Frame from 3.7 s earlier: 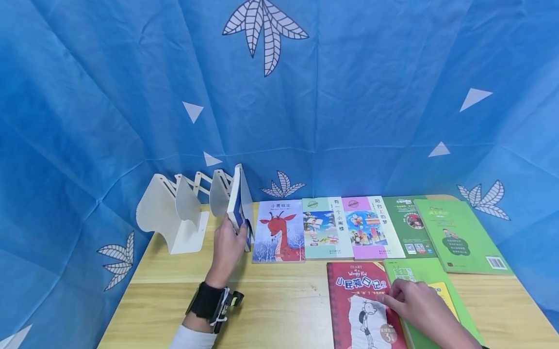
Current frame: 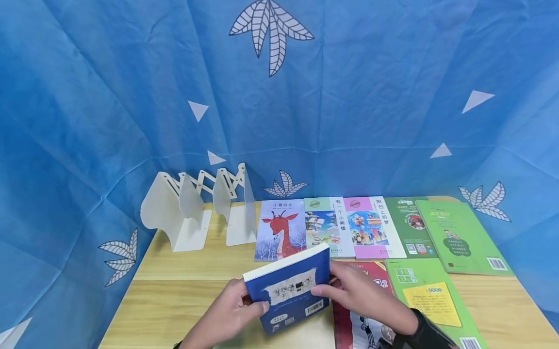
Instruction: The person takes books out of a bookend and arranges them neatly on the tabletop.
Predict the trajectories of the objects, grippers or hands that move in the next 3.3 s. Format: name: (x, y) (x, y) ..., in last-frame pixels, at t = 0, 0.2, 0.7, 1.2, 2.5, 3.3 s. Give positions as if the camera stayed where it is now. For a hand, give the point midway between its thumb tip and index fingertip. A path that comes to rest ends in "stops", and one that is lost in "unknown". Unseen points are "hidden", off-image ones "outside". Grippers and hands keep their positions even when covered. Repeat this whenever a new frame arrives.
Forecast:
blue paperback book: (291, 290) (290, 292) (285, 294) (288, 297) (298, 307) hidden
left hand: (270, 289) (269, 291) (251, 272) (223, 255) (222, 263) unknown
right hand: (303, 277) (302, 282) (297, 277) (293, 279) (309, 302) unknown

